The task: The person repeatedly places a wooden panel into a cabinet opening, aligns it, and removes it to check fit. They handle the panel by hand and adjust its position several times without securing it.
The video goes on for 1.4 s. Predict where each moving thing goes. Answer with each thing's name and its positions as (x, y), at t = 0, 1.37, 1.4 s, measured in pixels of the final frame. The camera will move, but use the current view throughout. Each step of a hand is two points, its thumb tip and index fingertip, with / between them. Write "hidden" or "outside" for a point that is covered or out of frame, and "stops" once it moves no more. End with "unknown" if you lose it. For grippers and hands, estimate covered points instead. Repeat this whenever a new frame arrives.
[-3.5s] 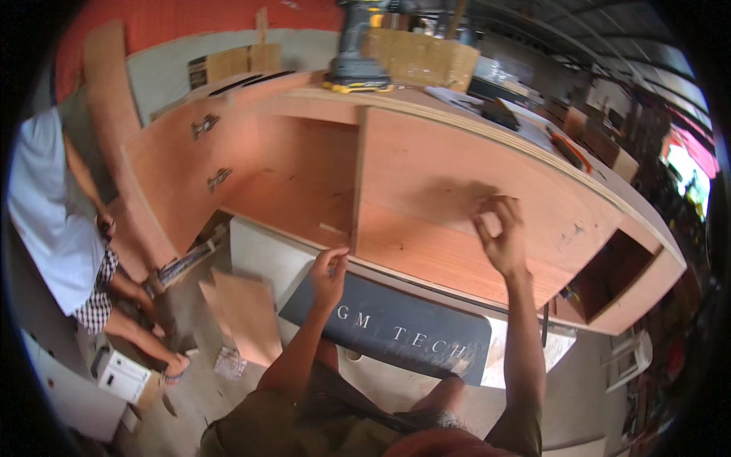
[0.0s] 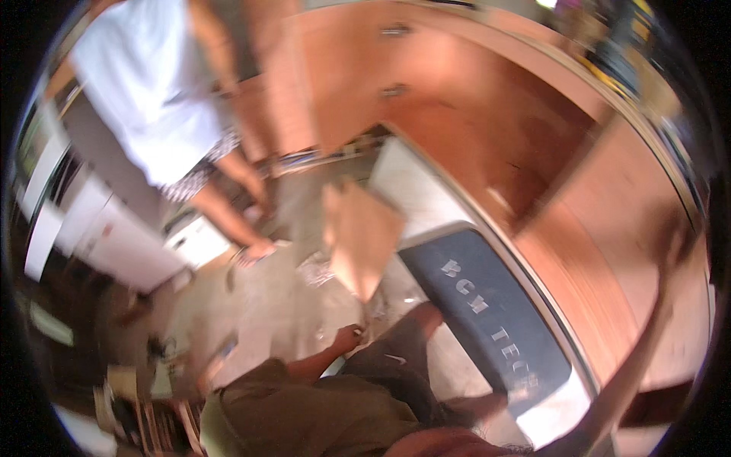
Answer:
left hand: (360, 338)/(361, 329) (428, 338)/(438, 325) (424, 334)/(434, 321)

